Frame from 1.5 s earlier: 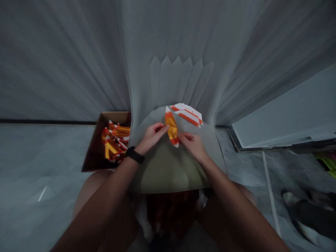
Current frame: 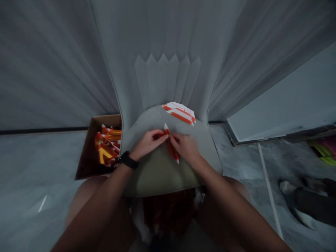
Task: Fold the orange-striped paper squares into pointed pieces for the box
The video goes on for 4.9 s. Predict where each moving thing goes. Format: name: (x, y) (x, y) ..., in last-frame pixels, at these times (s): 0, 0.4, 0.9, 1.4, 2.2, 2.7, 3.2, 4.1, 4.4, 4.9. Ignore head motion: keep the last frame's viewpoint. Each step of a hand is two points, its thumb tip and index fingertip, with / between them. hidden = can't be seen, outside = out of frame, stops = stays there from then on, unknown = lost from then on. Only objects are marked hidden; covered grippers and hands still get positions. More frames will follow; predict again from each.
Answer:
orange and gold folded paper: (172, 143) (169, 146) (171, 148) (169, 148) (166, 148) (164, 142) (168, 139) (166, 131) (166, 131) (148, 126)
left hand: (168, 135)/(167, 137) (165, 132)/(165, 137) (165, 135)/(162, 141) (166, 135)/(166, 134) (163, 130)/(164, 132) (160, 128)/(160, 131) (165, 136)/(164, 142) (165, 137)/(164, 144) (165, 137)/(164, 143) (149, 131)/(148, 139)

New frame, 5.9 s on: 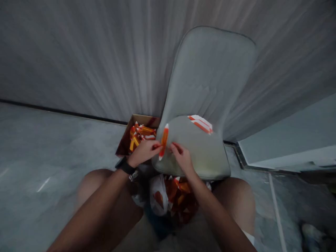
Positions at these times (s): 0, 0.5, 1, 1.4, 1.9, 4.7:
orange and gold folded paper: (164, 142) (205, 151) (200, 139) (204, 137) (205, 141) hidden
left hand: (163, 147)/(160, 152) (201, 155)/(198, 159) (201, 137)/(198, 139) (203, 134)/(201, 138) (205, 138)/(202, 141) unknown
right hand: (173, 145)/(172, 143) (212, 151)/(205, 157) (206, 138)/(201, 143) (208, 136)/(204, 141) (210, 138)/(205, 143) (212, 135)/(211, 134)

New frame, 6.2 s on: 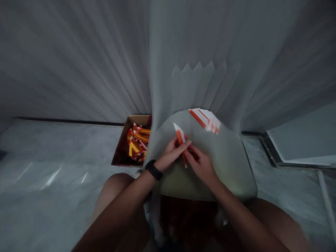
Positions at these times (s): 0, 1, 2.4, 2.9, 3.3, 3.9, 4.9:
orange and gold folded paper: (181, 142) (188, 138) (195, 137) (193, 140) (196, 142) (194, 141) (193, 143)
left hand: (189, 140)/(188, 137) (191, 136)/(189, 130) (192, 138)/(190, 142) (192, 140)/(192, 144) (194, 143)/(194, 145) (192, 137)/(191, 140) (193, 134)/(191, 138)
right hand: (185, 151)/(183, 143) (195, 143)/(189, 149) (201, 140)/(198, 145) (200, 140)/(197, 142) (199, 140)/(195, 143) (201, 141)/(198, 145) (201, 137)/(198, 144)

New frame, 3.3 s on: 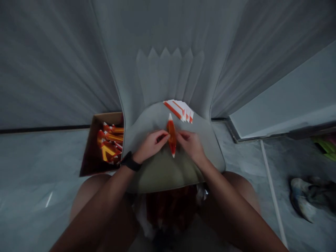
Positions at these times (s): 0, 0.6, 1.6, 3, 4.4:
orange and gold folded paper: (172, 135) (171, 135) (170, 137) (171, 127) (171, 137)
left hand: (170, 136)/(171, 138) (167, 131)/(167, 134) (168, 128)/(167, 132) (168, 132)/(167, 136) (168, 129)/(168, 132)
right hand: (175, 133)/(172, 136) (177, 133)/(175, 138) (176, 129)/(174, 137) (173, 136)/(172, 142) (176, 130)/(176, 142)

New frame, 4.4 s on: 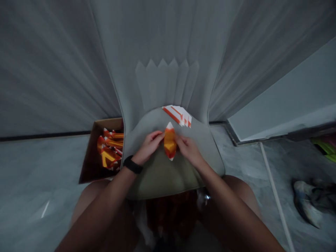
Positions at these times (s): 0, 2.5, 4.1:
orange and gold folded paper: (170, 141) (171, 144) (103, 137)
left hand: (166, 134)/(167, 137) (166, 136)/(166, 142) (116, 128)/(116, 135)
right hand: (175, 135)/(176, 147) (172, 135)/(171, 143) (181, 126)/(181, 130)

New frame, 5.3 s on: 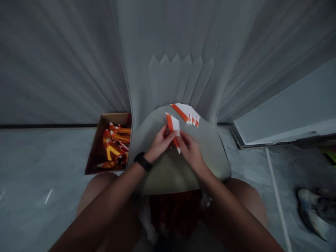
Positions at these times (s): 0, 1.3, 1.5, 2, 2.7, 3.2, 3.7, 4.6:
orange-striped white folded paper: (173, 131) (173, 132) (175, 127) (178, 128) (178, 128) (180, 128) (178, 129) (181, 135)
left hand: (178, 131)/(176, 127) (178, 137)/(176, 125) (178, 133)/(176, 123) (177, 129)/(175, 121) (178, 131)/(176, 123) (178, 131)/(178, 124) (177, 135)/(176, 135) (180, 137)/(180, 141)
right hand: (178, 137)/(174, 132) (174, 142)/(169, 132) (175, 138)/(171, 129) (177, 136)/(177, 125) (178, 138)/(178, 125) (179, 138)/(180, 125) (176, 141)/(179, 127) (182, 133)/(178, 141)

